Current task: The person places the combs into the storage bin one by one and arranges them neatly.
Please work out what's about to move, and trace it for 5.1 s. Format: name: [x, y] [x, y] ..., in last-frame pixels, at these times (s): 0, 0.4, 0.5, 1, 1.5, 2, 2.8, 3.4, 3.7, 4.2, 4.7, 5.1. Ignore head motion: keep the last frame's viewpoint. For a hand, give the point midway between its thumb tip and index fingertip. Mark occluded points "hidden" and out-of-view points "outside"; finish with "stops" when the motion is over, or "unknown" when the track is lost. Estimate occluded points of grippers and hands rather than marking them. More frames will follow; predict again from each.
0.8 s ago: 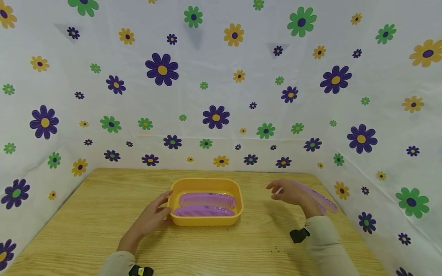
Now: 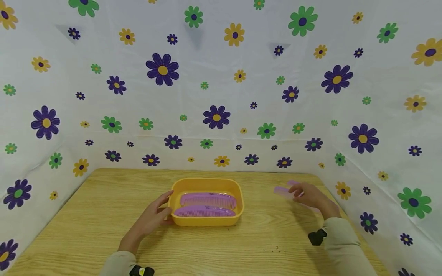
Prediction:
translucent purple comb: [297, 197] [297, 197] [297, 197] [300, 199] [301, 199] [299, 201] [299, 202] [284, 195] [278, 192] [269, 186] [265, 183] [254, 182]
right hand: [291, 194] [295, 195] [296, 195] [300, 196] [302, 197] [302, 200] [303, 196] [287, 188] [280, 184] [270, 180] [266, 175] [256, 174]

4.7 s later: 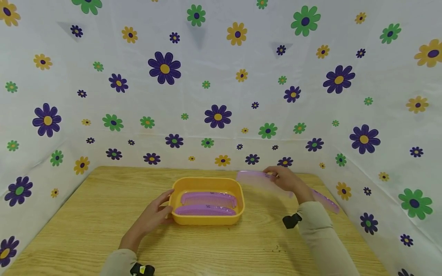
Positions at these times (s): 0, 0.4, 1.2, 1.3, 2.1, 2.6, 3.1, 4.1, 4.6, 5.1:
translucent purple comb: [266, 182] [255, 182] [240, 185] [238, 185] [226, 187] [218, 188] [213, 190] [208, 194] stops
right hand: [267, 174] [257, 174] [243, 177] [241, 177] [229, 179] [223, 178] [218, 182] [216, 188] stops

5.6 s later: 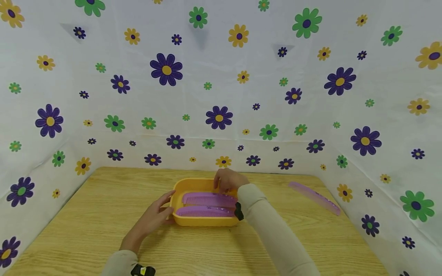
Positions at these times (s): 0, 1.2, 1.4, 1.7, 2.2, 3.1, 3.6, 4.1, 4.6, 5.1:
right hand: [219, 188] [254, 179] [265, 182] [280, 185] [295, 188] [308, 193] [311, 193] [313, 196] [311, 195] [309, 190]

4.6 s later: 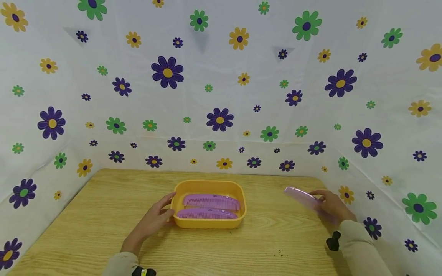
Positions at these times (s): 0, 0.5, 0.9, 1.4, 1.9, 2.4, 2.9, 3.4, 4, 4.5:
translucent purple comb: [311, 202] [310, 200] [305, 197] [297, 192] [286, 188] [271, 187] [259, 187] [245, 188] [231, 193] [220, 196]
right hand: [313, 197] [310, 192] [305, 188] [296, 183] [284, 179] [272, 177] [260, 178] [247, 180] [235, 183] [226, 186]

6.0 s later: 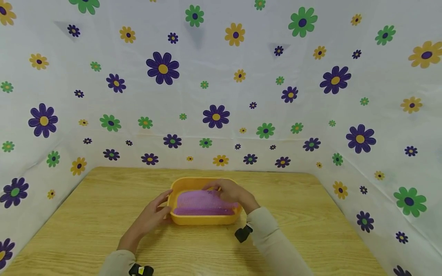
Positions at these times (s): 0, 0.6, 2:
translucent purple comb: [206, 199] [204, 201] [204, 208]
right hand: [212, 190] [212, 194] [212, 204]

